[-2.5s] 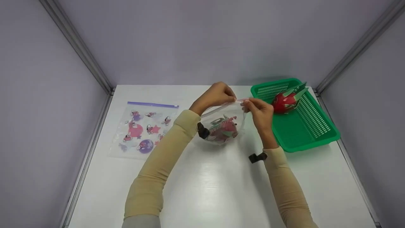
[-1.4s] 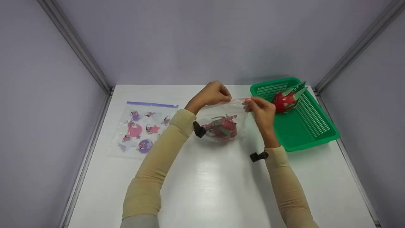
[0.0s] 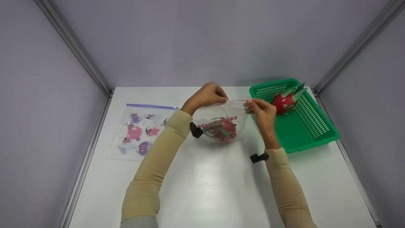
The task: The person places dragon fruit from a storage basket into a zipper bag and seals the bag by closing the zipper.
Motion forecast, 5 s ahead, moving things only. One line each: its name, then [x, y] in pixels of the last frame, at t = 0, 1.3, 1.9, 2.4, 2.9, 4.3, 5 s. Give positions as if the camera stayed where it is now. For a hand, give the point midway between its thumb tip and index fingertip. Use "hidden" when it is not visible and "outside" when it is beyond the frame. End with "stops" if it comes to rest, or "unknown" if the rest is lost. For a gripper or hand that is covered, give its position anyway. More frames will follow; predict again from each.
left hand: [228, 100] [224, 100] [221, 101] [220, 101] [218, 101] [213, 101] [211, 101]

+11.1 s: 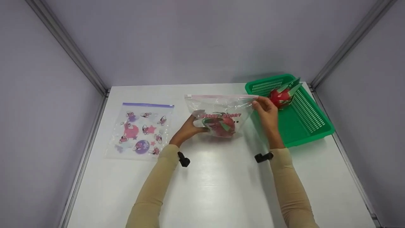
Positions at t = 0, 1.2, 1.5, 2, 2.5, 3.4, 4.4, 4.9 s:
clear pink-zip bag containing a dragon fruit: hidden [219, 114] [216, 115] [216, 116] [213, 115] [212, 113] [211, 110] [211, 110]

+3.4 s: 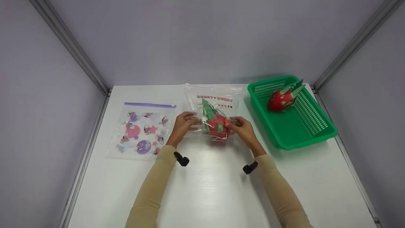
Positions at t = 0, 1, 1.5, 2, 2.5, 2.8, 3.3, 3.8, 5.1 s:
left hand: [199, 116] [193, 113] [193, 112] [192, 114] [190, 118] [191, 119] [192, 117] [191, 112] [187, 118]
right hand: [228, 120] [228, 113] [229, 112] [230, 112] [231, 113] [231, 113] [232, 112] [233, 110] [241, 111]

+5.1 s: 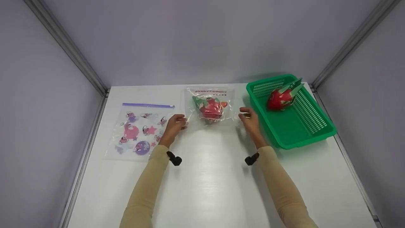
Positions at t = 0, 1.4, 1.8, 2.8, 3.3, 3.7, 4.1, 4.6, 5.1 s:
purple-zip bag with cartoon prints: [140, 132] [140, 132] [140, 132] [140, 132] [140, 132] [140, 132] [140, 132] [142, 132] [150, 134]
left hand: [186, 118] [172, 118] [165, 117] [147, 120] [140, 124] [134, 126] [128, 128] [125, 130] [124, 133]
right hand: [240, 111] [225, 114] [214, 116] [193, 125] [187, 129] [183, 132] [178, 136] stops

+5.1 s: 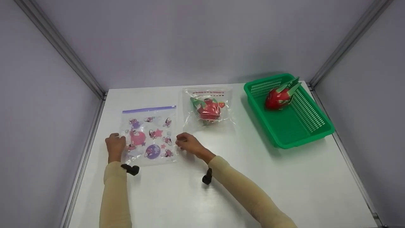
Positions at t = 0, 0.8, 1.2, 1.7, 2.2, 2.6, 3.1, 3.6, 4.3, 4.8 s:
purple-zip bag with cartoon prints: [148, 136] [150, 137] [151, 137] [150, 135] [154, 132] [157, 129] [160, 126] [166, 124] [175, 123] [181, 120]
left hand: [122, 135] [124, 134] [125, 134] [125, 132] [128, 130] [131, 128] [134, 126] [139, 123] [146, 121] [153, 119]
right hand: [177, 139] [177, 138] [179, 136] [178, 134] [181, 132] [185, 129] [190, 127] [196, 123] [205, 120] [213, 115]

